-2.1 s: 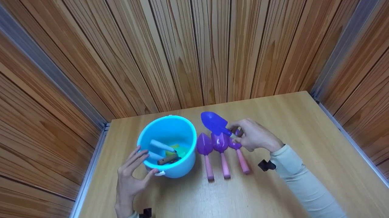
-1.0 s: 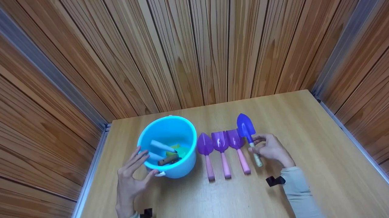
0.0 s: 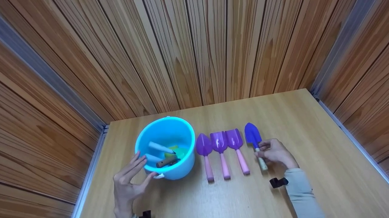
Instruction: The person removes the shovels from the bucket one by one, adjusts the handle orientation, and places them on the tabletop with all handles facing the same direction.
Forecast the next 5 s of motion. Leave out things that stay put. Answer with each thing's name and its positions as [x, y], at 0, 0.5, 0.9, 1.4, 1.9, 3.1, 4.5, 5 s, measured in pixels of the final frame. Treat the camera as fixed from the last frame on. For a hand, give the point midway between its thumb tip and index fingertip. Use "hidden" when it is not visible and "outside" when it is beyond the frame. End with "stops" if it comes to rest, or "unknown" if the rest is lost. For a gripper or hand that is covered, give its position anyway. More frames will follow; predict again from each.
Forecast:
dark blue trowel with pale wooden handle: [256, 145] [252, 148] [251, 148] [252, 148] [252, 148] [247, 150] stops
right hand: [259, 151] [256, 151] [256, 151] [256, 152] [257, 152] [183, 141] [174, 153] [181, 146]

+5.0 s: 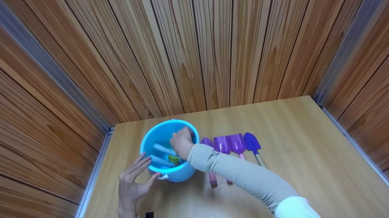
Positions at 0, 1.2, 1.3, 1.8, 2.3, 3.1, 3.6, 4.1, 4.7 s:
green trowel with brown wooden handle: hidden [188, 135] [189, 133] [196, 129] [214, 130] [243, 137] [261, 142] [268, 145] [269, 147]
right hand: [185, 149] [200, 133] [202, 131] [208, 133] [225, 137] [249, 145] [264, 148] [272, 152] [273, 153]

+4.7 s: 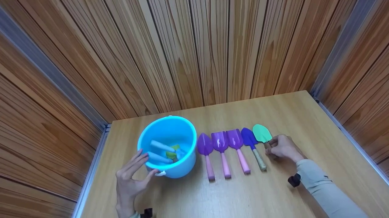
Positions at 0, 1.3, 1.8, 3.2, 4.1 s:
light blue plastic shovel: [173, 150] [173, 150] [173, 150] [159, 145] [162, 142]
right hand: [270, 148] [267, 139] [225, 124] [167, 151] [165, 145]

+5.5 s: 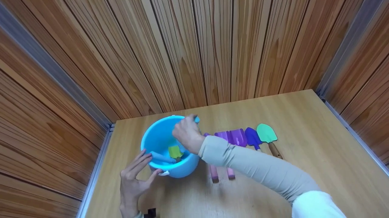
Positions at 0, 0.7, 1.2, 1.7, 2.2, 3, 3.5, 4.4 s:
light blue plastic shovel: [186, 136] [196, 128] [214, 114] [255, 116] [273, 127] [285, 138] stops
right hand: [190, 136] [212, 128] [233, 121] [266, 128] [282, 138] [292, 147] [292, 149] [220, 123]

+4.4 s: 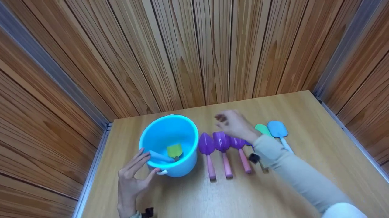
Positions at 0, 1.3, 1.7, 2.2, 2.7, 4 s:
yellow scoop with wooden handle: [176, 154] [172, 153] [172, 153] [172, 154] [171, 153] [196, 115]
right hand: [218, 122] [175, 159] [178, 159] [181, 158] [180, 156] [207, 123]

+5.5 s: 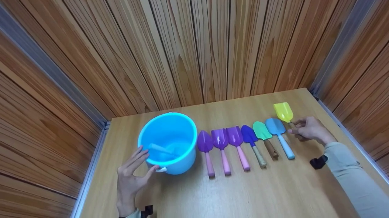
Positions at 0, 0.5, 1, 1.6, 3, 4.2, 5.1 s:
yellow scoop with wooden handle: [289, 122] [295, 132] stops
right hand: [293, 128] [300, 137] [300, 139] [302, 143] [232, 111] [169, 154] [167, 161]

